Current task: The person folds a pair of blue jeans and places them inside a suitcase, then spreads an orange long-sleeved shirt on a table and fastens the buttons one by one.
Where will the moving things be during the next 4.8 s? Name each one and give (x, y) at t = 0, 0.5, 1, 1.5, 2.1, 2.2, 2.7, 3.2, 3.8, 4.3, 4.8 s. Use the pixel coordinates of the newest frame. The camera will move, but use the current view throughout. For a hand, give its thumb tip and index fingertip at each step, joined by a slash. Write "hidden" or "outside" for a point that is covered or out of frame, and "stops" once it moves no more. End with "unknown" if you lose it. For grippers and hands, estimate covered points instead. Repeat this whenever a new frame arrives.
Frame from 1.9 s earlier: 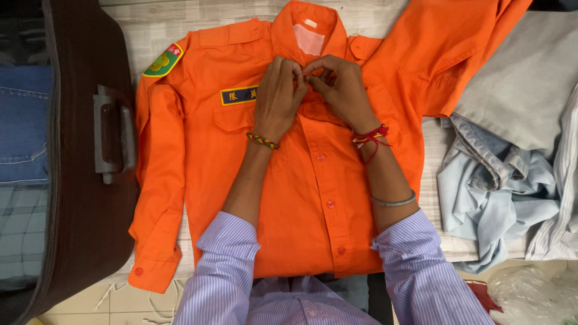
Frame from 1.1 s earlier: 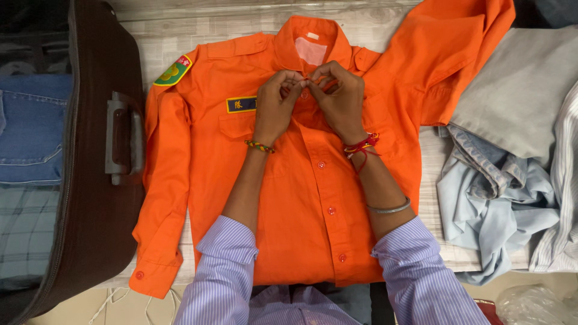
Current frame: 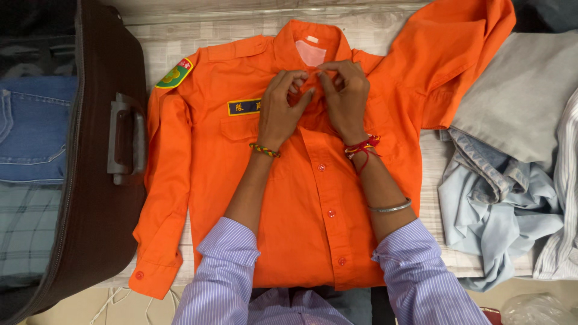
orange long-sleeved shirt: (304, 167) (306, 164) (305, 164) (303, 165) (303, 165) (304, 165) (304, 164) (312, 159) (305, 149) (304, 155) (300, 156)
left hand: (310, 89)/(305, 79) (294, 81)/(296, 72) (305, 91)/(301, 84) (307, 92)/(302, 85) (298, 88)/(300, 86) (298, 89)/(299, 87) (309, 90)/(304, 87) (328, 113)/(314, 114) (304, 81)/(300, 76) (298, 98)/(298, 97) (296, 93)/(298, 91)
right hand: (322, 75)/(322, 70) (306, 103)/(305, 69) (316, 92)/(312, 78) (315, 89)/(310, 79) (306, 98)/(304, 81) (306, 99)/(304, 81) (315, 89)/(317, 79) (343, 69)/(342, 58) (322, 85)/(319, 69) (321, 102)/(312, 87) (305, 102)/(309, 89)

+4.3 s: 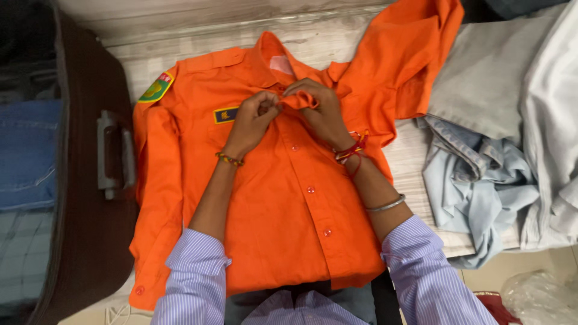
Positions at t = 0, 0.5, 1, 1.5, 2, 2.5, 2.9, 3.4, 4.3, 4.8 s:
left hand: (278, 108)/(277, 107) (275, 103)/(277, 101) (279, 103)/(280, 105) (298, 132)/(290, 131) (278, 106)/(283, 102) (287, 109)/(288, 109) (284, 109)/(287, 109) (282, 113)/(286, 113) (298, 131)/(285, 134) (306, 141)/(304, 140)
right hand: (300, 110)/(289, 96) (283, 111)/(286, 99) (287, 107)/(296, 104) (302, 84)/(315, 88) (291, 118)/(287, 90) (299, 114)/(298, 103) (297, 117)/(299, 109) (294, 117)/(300, 109) (315, 89)/(317, 86) (324, 80)/(323, 74)

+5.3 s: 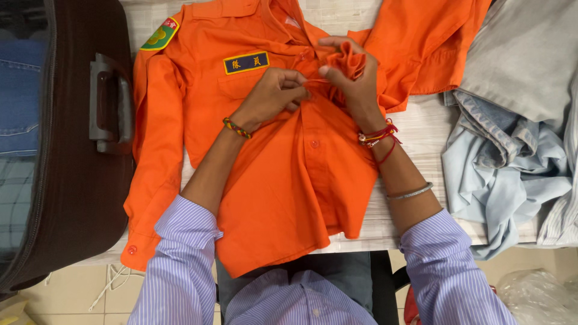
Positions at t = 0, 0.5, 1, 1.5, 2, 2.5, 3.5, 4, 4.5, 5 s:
orange long-sleeved shirt: (296, 126) (291, 113) (290, 112) (287, 111) (294, 105) (290, 100) stops
left hand: (308, 94)/(305, 98) (296, 75)/(298, 77) (297, 76)/(300, 78) (301, 86)/(295, 79) (304, 126)/(295, 125) (300, 130)/(299, 133) (288, 116)/(294, 116) (293, 125)/(297, 113) (291, 119)/(294, 116) (289, 118)/(294, 116)
right hand: (325, 70)/(323, 47) (299, 84)/(301, 67) (300, 83)/(302, 73) (312, 68)/(318, 61) (328, 91)/(308, 80) (301, 139)/(306, 116) (296, 124)/(307, 108) (301, 119)/(308, 108) (303, 124)/(303, 112) (305, 129)/(305, 115)

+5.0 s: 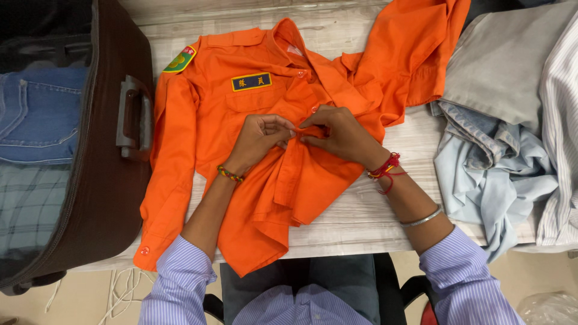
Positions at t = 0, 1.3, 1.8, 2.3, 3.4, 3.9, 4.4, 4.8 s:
orange long-sleeved shirt: (293, 113) (286, 141) (290, 157) (297, 170) (289, 176) (315, 163) (298, 176) (303, 121)
left hand: (290, 132)/(293, 130) (283, 197)/(276, 176) (259, 251)/(247, 210) (222, 270)/(214, 253) (228, 251)/(180, 237) (262, 173)/(242, 138) (277, 208)/(240, 170) (261, 138)/(251, 99)
right hand: (303, 141)/(303, 128) (342, 201)/(339, 176) (378, 253)/(374, 239) (396, 259)/(394, 233) (342, 133)/(350, 95) (389, 106)/(396, 87) (367, 188)/(374, 173) (366, 122)/(369, 96)

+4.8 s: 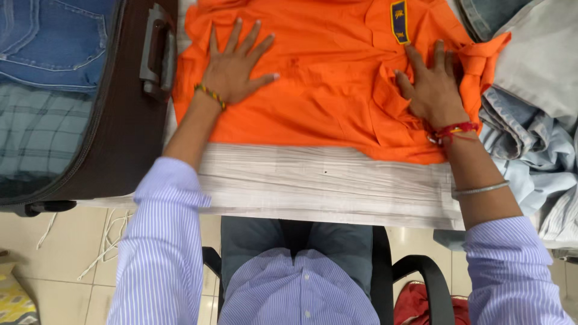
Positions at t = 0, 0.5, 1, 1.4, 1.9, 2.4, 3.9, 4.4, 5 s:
orange long-sleeved shirt: (325, 72) (324, 77) (327, 83) (315, 82) (307, 97) (312, 111) (302, 98) stops
left hand: (278, 85)/(271, 40) (256, 101)/(241, 59) (316, 110)/(312, 61) (278, 102)/(264, 60) (268, 100)/(253, 59) (262, 125)/(247, 81) (393, 82)/(389, 87) (394, 90)/(386, 94) (390, 89)/(384, 93)
right hand: (394, 82)/(403, 52) (403, 136)/(408, 113) (410, 152)/(414, 128) (421, 143)/(460, 98) (414, 182)/(409, 153) (446, 134)/(450, 116) (411, 113)/(410, 103) (396, 107)/(403, 95) (391, 104)/(398, 86)

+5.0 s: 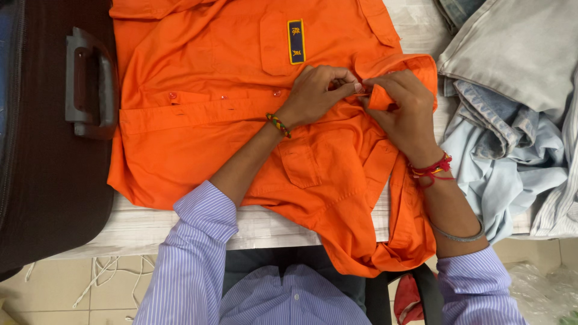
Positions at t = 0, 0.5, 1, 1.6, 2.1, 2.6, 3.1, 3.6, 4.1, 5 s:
left hand: (360, 87)/(354, 91) (356, 90)/(352, 86) (357, 93)/(350, 88) (359, 100)/(355, 86) (342, 103)/(343, 86) (319, 100)/(325, 88) (320, 98)/(326, 89) (326, 93)/(324, 90) (325, 87)/(323, 85) (321, 83)/(325, 82)
right hand: (362, 102)/(367, 84) (361, 96)/(370, 88) (370, 97)/(370, 96) (370, 93)/(371, 87) (379, 88)/(387, 73) (364, 95)/(363, 77) (335, 108)/(337, 92) (341, 111)/(340, 96) (336, 102)/(341, 91) (330, 94)/(332, 86)

